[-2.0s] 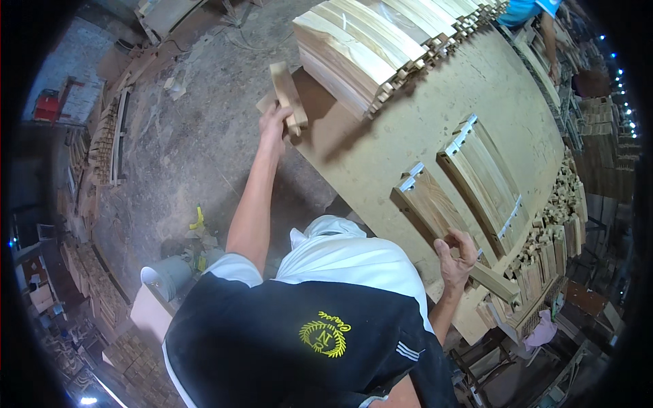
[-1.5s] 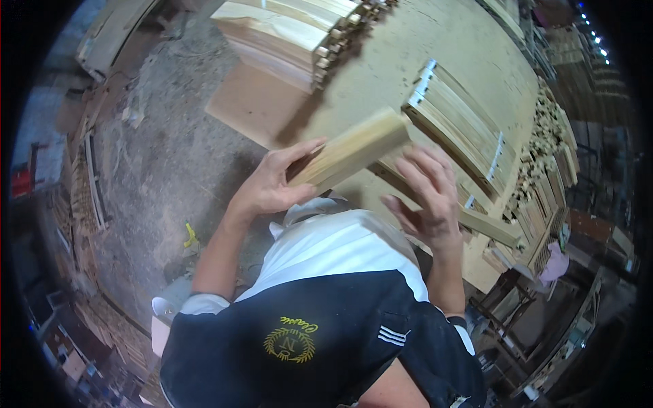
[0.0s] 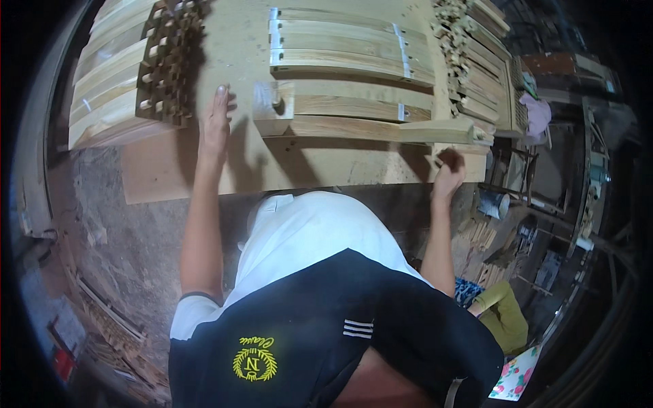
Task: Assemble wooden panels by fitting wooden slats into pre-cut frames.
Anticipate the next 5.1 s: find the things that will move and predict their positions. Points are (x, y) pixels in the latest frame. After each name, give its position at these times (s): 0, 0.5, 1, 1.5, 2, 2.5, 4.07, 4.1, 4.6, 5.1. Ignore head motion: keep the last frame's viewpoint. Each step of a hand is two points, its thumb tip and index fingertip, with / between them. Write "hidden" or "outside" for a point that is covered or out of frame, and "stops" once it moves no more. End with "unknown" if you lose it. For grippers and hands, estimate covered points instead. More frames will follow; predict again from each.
long mortised wooden rail: (352, 103) (373, 70) (401, 99) (421, 93) (426, 107) (454, 105) outside stops
long mortised wooden rail: (349, 65) (349, 65) (349, 65) (349, 65) (349, 65) hidden (366, 113) (370, 105) (366, 86) (348, 112)
long mortised wooden rail: (349, 49) (349, 49) (349, 49) (349, 49) (349, 49) (349, 49) (349, 49) (349, 49) (366, 71) (365, 91)
pair of short wooden slats: hidden hidden hidden hidden hidden hidden (520, 123) (520, 123) (520, 123) (507, 123)
left hand: (223, 89)/(230, 88) (222, 53)/(250, 61) (270, 71)/(276, 53) (330, 103)/(324, 62) (524, 142)/(502, 75) (492, 131)/(481, 96) (332, 46)/(316, 40) (338, 38)/(322, 31) (327, 14)/(311, 18) (387, 58)/(372, 33)
right hand: (436, 150)/(439, 147) (488, 108)/(472, 103) (534, 145)/(528, 132) (526, 129)/(525, 120) (534, 146)/(533, 138) (552, 143)/(548, 129) (487, 107)/(482, 109) (494, 106)/(489, 108) (466, 86)/(465, 83) (489, 132)/(485, 112)

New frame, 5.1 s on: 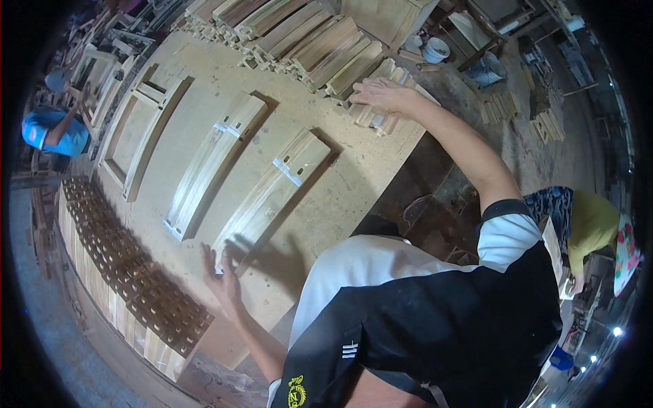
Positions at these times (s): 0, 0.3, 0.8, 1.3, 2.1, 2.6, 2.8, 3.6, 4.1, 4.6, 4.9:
pair of short wooden slats: (373, 90) (384, 90) (398, 107) (313, 152) (308, 167) (313, 172) stops
short tenoned wooden slat: hidden hidden hidden hidden hidden outside outside (205, 354) (224, 337) (236, 354) (218, 339)
left hand: (224, 253)/(202, 244) (289, 234)/(262, 226) (366, 201)/(344, 190) (312, 130)/(307, 127) (327, 197)/(304, 191) (204, 381)/(209, 399) (203, 393)/(205, 395) (239, 346)/(223, 351) (225, 340)/(228, 325) (210, 326)/(218, 311) (206, 330)/(214, 314)
right hand: (378, 108)/(351, 99) (383, 107)/(361, 100) (405, 122)/(399, 121) (363, 164)/(349, 138) (333, 199)/(326, 198) (351, 264)/(349, 256) (295, 317)/(288, 314) (214, 344)/(213, 324) (237, 328)/(222, 313) (244, 337)/(226, 342) (229, 333)/(215, 319)

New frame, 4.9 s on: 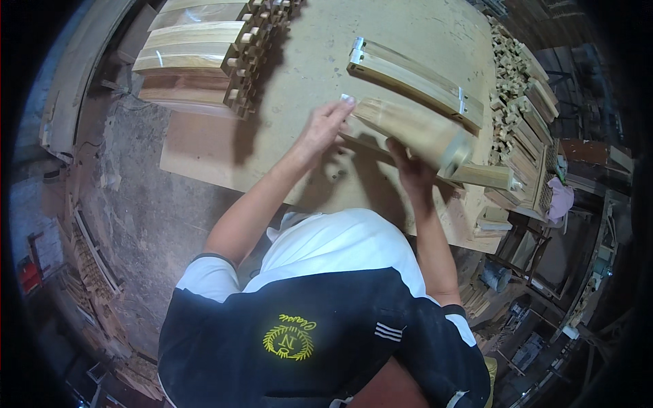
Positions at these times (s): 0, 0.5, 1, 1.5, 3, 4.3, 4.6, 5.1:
long mortised wooden rail: (375, 147) (375, 147) (375, 147) (375, 147) (375, 147) (375, 147) (450, 177) (479, 128)
long mortised wooden rail: (428, 148) (428, 148) (428, 148) (428, 148) (490, 127) (548, 208) (513, 171) (520, 130)
pair of short wooden slats: (485, 176) (485, 176) (485, 176) (485, 176) (485, 176) (470, 162) (473, 167) hidden
short tenoned wooden slat: (413, 133) (381, 96) (384, 111) (382, 98) (347, 110) (347, 110) (356, 124) (370, 57)
left hand: (347, 100)/(349, 106) (347, 65)/(356, 58) (391, 104)/(383, 81) (394, 102)/(385, 80) (415, 60)/(411, 41) (554, 202)/(545, 158) (539, 187)/(504, 158) (524, 65)/(499, 38)
right hand: (391, 141)/(406, 119) (360, 118)/(375, 92) (366, 138)/(364, 111) (362, 130)/(368, 99) (552, 183)/(550, 172) (505, 195)/(520, 181) (500, 187)/(509, 178) (524, 100)/(530, 103)

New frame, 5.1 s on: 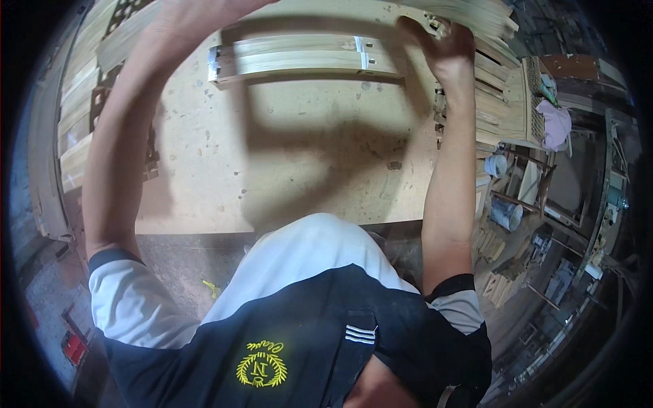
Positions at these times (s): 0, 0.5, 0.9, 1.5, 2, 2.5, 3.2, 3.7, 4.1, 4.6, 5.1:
long mortised wooden rail: (308, 116) (309, 27) outside outside outside outside hidden hidden hidden hidden hidden
long mortised wooden rail: (353, 113) (344, 31) outside outside outside outside outside hidden hidden hidden hidden
long mortised wooden rail: (301, 64) (308, 62) (310, 80) (304, 185) stops
long mortised wooden rail: (301, 45) (306, 46) (304, 65) (305, 90) (279, 139) stops
short tenoned wooden slat: (204, 86) (205, 21) outside outside outside outside outside hidden hidden hidden hidden
pair of short wooden slats: (462, 182) (462, 182) (462, 182) (462, 182) (462, 177) (470, 207) (435, 158) (397, 115) (396, 140) (387, 154) (387, 154)
short tenoned wooden slat: hidden hidden hidden hidden hidden hidden hidden hidden hidden (82, 271) (84, 284)
left hand: outside outside (218, 70)/(220, 67) (194, 84)/(199, 81) (229, 104)/(211, 82) (427, 213)/(422, 186) (485, 199)/(483, 191) (463, 147)/(441, 143) (442, 183)/(419, 165) (250, 226)/(196, 217) (100, 268)/(99, 259)
right hand: (402, 28)/(425, 25) (391, 54)/(407, 55) (389, 59)/(407, 64) (406, 78)/(418, 77) (468, 170)/(474, 182) (483, 241)/(488, 215) (460, 206)/(466, 183) (411, 167)/(413, 156) (403, 179)/(405, 171) (414, 215)/(416, 205) (236, 256)/(234, 246)

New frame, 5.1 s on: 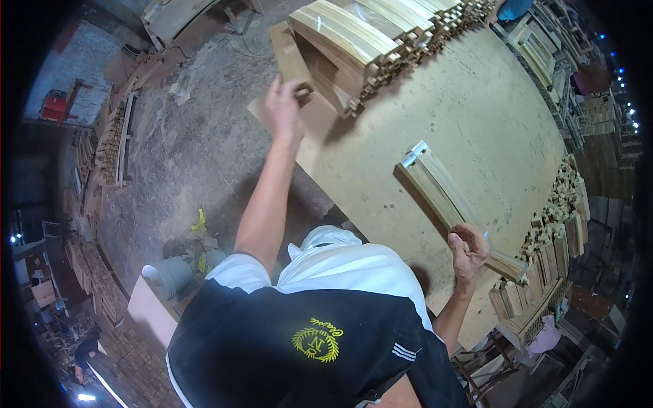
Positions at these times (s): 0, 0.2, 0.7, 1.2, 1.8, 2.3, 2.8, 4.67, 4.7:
long mortised wooden rail: (445, 188) (445, 188) (445, 188) (445, 188) (445, 188) (461, 201) (521, 173) (534, 258) (536, 264)
short tenoned wooden slat: (291, 59) (244, 71) (391, 116) (445, 140) (457, 154) (434, 155) stops
left hand: (291, 81)/(290, 77) (222, 109)/(238, 100) (382, 90)/(384, 87) (496, 129)/(487, 116) (472, 147)/(473, 139) (427, 123)/(415, 135) (465, 88)/(473, 108) (537, 295)/(549, 260) (542, 300)/(559, 264)
right hand: (452, 236)/(457, 229) (441, 227)/(447, 219) (427, 151)/(438, 124) (427, 156)/(439, 145) (424, 165)/(437, 150) (489, 273)/(489, 271) (560, 270)/(552, 254) (515, 277)/(529, 274) (514, 278)/(528, 276)

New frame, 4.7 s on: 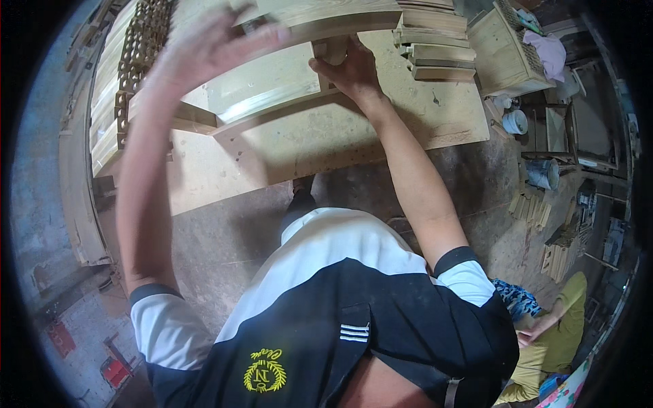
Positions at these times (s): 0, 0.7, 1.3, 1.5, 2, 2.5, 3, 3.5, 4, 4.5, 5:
long mortised wooden rail: (276, 106) (277, 82) (82, 93) hidden hidden hidden hidden hidden hidden (130, 27) (130, 27)
long mortised wooden rail: (296, 26) (265, 141) (91, 113) hidden hidden hidden hidden hidden hidden (159, 43) (159, 43)
pair of short wooden slats: (330, 59) (322, 84) (85, 93) hidden hidden hidden hidden hidden hidden hidden outside
short tenoned wooden slat: (194, 119) (187, 129) hidden hidden hidden hidden hidden hidden hidden (180, 4) (180, 4)
batch of mortised wooden rails: hidden hidden (410, 326) (410, 326) (410, 326) (410, 326) (412, 332) (377, 338) (345, 338) (304, 169) (276, 63)
left hand: (278, 35)/(242, 6) (289, 149)/(246, 138) (81, 104)/(80, 108) (97, 84)/(100, 82) (278, 309)/(289, 303) (456, 333)/(458, 320) (462, 317)/(462, 316) (394, 355)/(412, 342) (356, 361)/(381, 336) (224, 123)/(252, 121) (239, 8)/(232, 23)
right hand: (311, 60)/(333, 33) (333, 129)/(347, 95) (176, 151)/(190, 134) (189, 199)/(206, 189) (309, 382)/(316, 380) (363, 402)/(369, 395) (371, 395)/(381, 384) (362, 403)/(366, 389) (349, 401)/(350, 381) (367, 250)/(356, 227) (281, 90)/(292, 102)

